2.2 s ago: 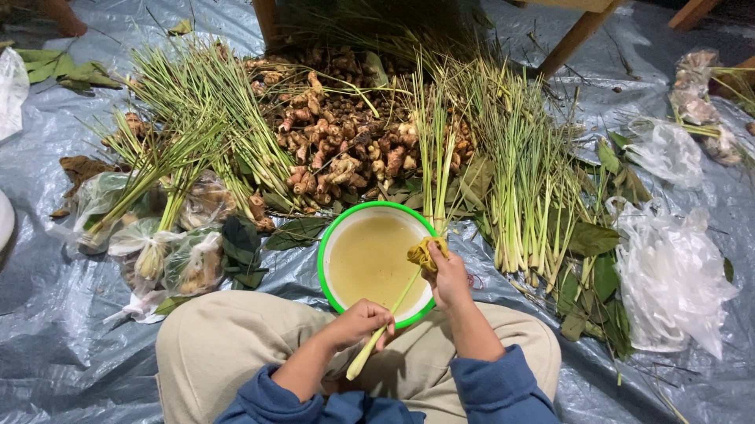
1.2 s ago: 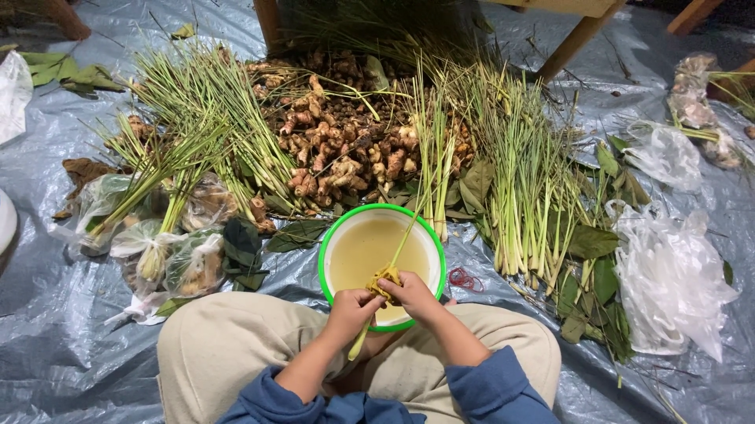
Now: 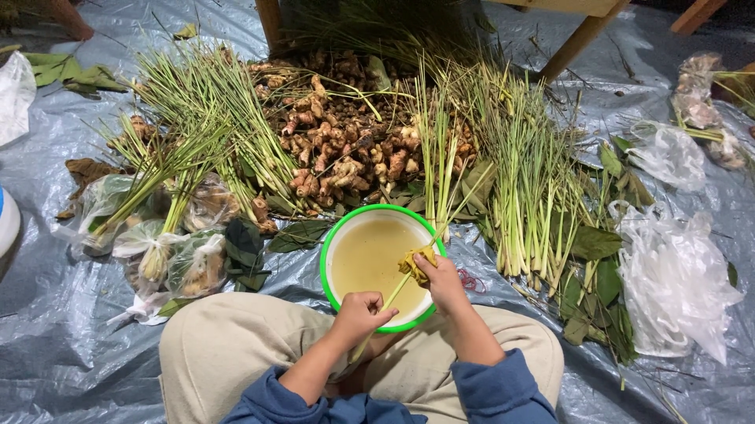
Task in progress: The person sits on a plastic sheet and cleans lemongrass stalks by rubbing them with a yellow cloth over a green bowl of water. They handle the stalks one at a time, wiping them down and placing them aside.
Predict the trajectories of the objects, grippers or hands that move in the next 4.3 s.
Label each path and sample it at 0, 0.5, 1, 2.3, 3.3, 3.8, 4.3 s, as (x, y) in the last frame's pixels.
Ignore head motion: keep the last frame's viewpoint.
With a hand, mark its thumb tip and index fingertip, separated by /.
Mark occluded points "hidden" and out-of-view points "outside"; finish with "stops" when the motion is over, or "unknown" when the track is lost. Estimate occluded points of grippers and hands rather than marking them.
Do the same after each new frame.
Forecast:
lemongrass stalk: (413, 271) (422, 268) (426, 267) (390, 266) (399, 262) (405, 278) (412, 281)
yellow cloth: (416, 264) (429, 258) (435, 255) (383, 281) (393, 281) (409, 270) (420, 263)
left hand: (394, 313)/(378, 315) (396, 313)/(383, 320) (397, 311)/(395, 328) (373, 288)/(376, 310) (391, 299)/(390, 314) (397, 314)/(392, 328) (401, 328)/(392, 345)
right hand: (411, 251)/(413, 265) (426, 245)/(426, 257) (437, 243)/(434, 252) (382, 285)/(375, 283) (388, 272)/(393, 283) (406, 260)/(408, 270) (415, 255)/(412, 259)

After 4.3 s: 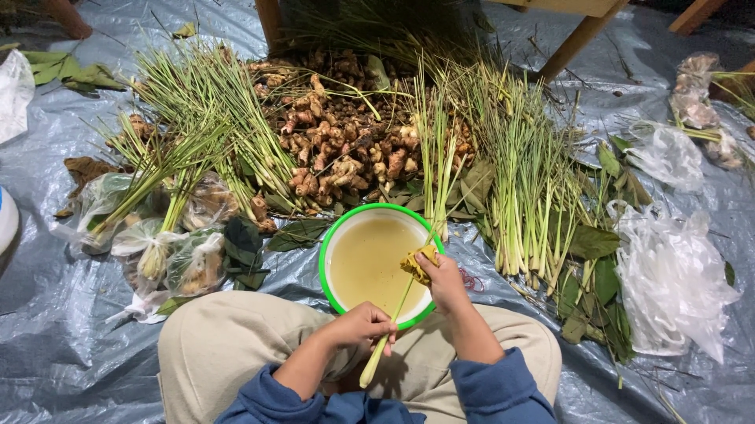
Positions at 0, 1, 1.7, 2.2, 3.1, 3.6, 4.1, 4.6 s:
lemongrass stalk: (412, 281) (403, 281) (391, 266) (392, 263) (408, 281) (388, 297) (383, 307) (386, 308)
yellow cloth: (420, 263) (410, 263) (386, 280) (388, 283) (415, 265) (395, 279) (395, 279) (410, 268)
left hand: (401, 328)/(392, 345) (394, 312)/(391, 333) (381, 290)/(383, 313) (387, 294)/(381, 315) (397, 319)/(395, 337) (386, 299)/(398, 312) (387, 302)/(391, 310) (390, 309)/(393, 318)
right hand: (415, 255)/(412, 259) (412, 254)/(405, 254) (380, 275)/(389, 286) (381, 282)/(388, 288) (410, 257)/(408, 264) (390, 271)/(391, 281) (391, 270)/(392, 278) (406, 257)/(405, 262)

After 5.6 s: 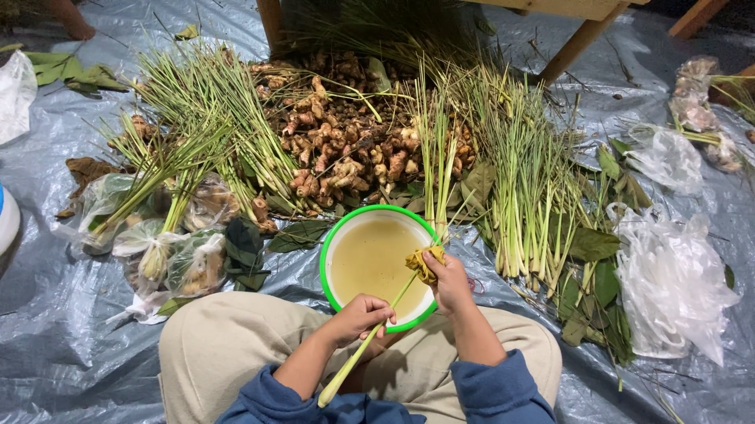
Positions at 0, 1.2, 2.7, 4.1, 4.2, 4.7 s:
lemongrass stalk: (389, 310) (400, 308) (416, 312) (437, 304) (442, 300) (394, 263)
yellow cloth: (425, 263) (449, 253) (492, 247) (536, 246) (543, 247) (522, 245)
left hand: (393, 311)/(394, 321) (395, 318)/(395, 329) (400, 334)/(396, 349) (395, 337)/(390, 353) (393, 333)/(391, 349) (375, 294)/(383, 302)
right hand: (426, 252)/(422, 255) (454, 242)/(451, 244) (498, 234)/(492, 238) (549, 239)/(540, 239) (555, 240)/(546, 242) (545, 229)/(531, 237)

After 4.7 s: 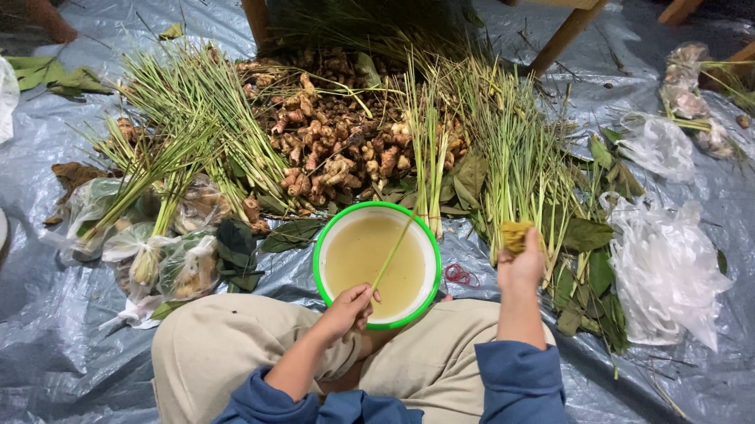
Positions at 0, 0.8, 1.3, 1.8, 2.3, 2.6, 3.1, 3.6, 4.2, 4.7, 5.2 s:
lemongrass stalk: (388, 259) (391, 238) (397, 238) (402, 238) (413, 249) (420, 255) (408, 249) (401, 245) stops
yellow cloth: (514, 237) (381, 282) (386, 275) (388, 278) (408, 264) (421, 254) (405, 256) (393, 269) (386, 278) (387, 279) (393, 273)
left hand: (370, 290)/(378, 298) (375, 291)/(380, 296) (377, 294)/(384, 315) (386, 302)/(387, 315) (389, 305)/(395, 327) (390, 313)/(399, 336) (381, 301)/(388, 327) (374, 294)/(382, 318) (379, 297)/(384, 317) (386, 303)/(384, 319) (387, 302)/(387, 318)
right hand: (537, 221)/(524, 229) (374, 280)/(381, 286) (380, 275)/(381, 280) (378, 269)/(385, 281) (401, 251)/(404, 261) (422, 247)/(416, 253) (410, 251)/(402, 252) (391, 267)/(386, 266) (378, 285)/(378, 282) (380, 273)/(388, 281) (378, 263)/(388, 276)

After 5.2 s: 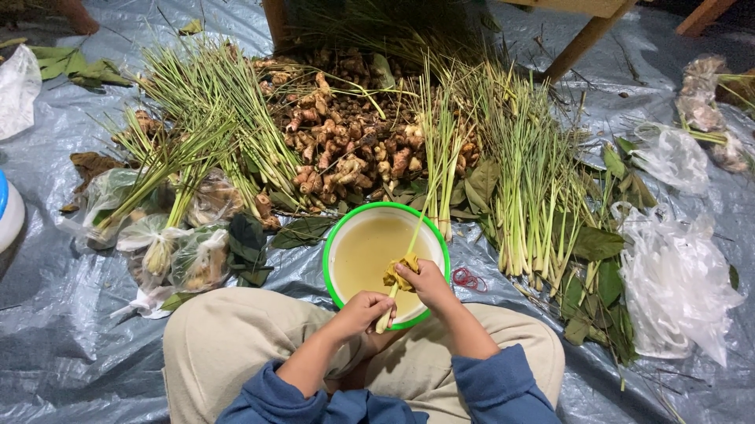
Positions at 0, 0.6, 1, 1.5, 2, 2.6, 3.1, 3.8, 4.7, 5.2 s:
lemongrass stalk: (413, 241) (422, 248) (430, 251) (419, 247) (406, 237) (410, 238) (414, 245) (419, 258) (391, 293) (395, 295)
yellow cloth: (402, 272) (416, 262) (428, 253) (415, 256) (392, 276) (397, 277) (406, 269) (420, 260) (395, 283) (401, 279)
left hand: (394, 301)/(394, 317) (398, 307)/(395, 324) (397, 308)/(403, 318) (387, 296)/(401, 306) (382, 292)/(393, 299) (391, 299)/(396, 301) (392, 304)/(399, 308) (399, 316)/(403, 329) (391, 305)/(393, 314) (395, 308)/(394, 324)
right hand: (388, 261)/(397, 275) (406, 246)/(411, 261) (423, 239)/(425, 250) (417, 250)/(411, 253) (382, 281)/(386, 281) (387, 271)/(396, 280) (396, 258)/(402, 269) (412, 252)/(412, 258) (382, 278)/(391, 287) (392, 275)/(399, 282)

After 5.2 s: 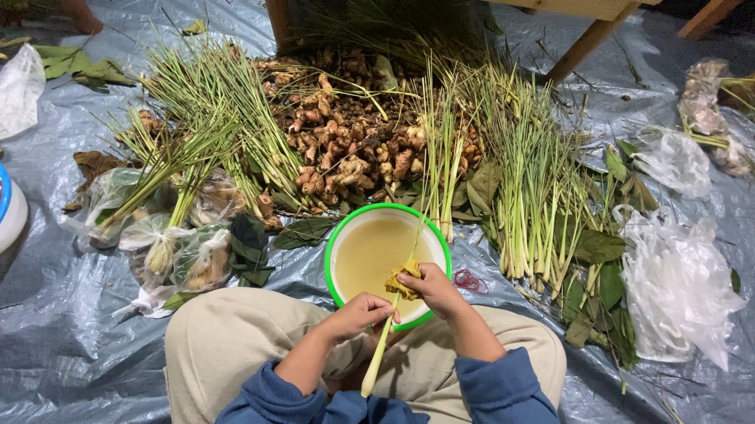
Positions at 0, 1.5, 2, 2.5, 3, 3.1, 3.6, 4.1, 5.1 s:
lemongrass stalk: (398, 296) (384, 315) (387, 316) (389, 315) (390, 315) (390, 315) (391, 315) (392, 316) (401, 318)
yellow cloth: (403, 280) (400, 281) (408, 275) (412, 271) (416, 267) (416, 267) (421, 264) (427, 261) (450, 250)
right hand: (395, 276)/(402, 283) (390, 274)/(397, 282) (399, 266)/(404, 272) (404, 261)/(405, 264) (409, 257)/(409, 260) (409, 257)/(410, 260) (415, 257)/(414, 258) (420, 253)/(419, 255) (450, 243)/(448, 240)

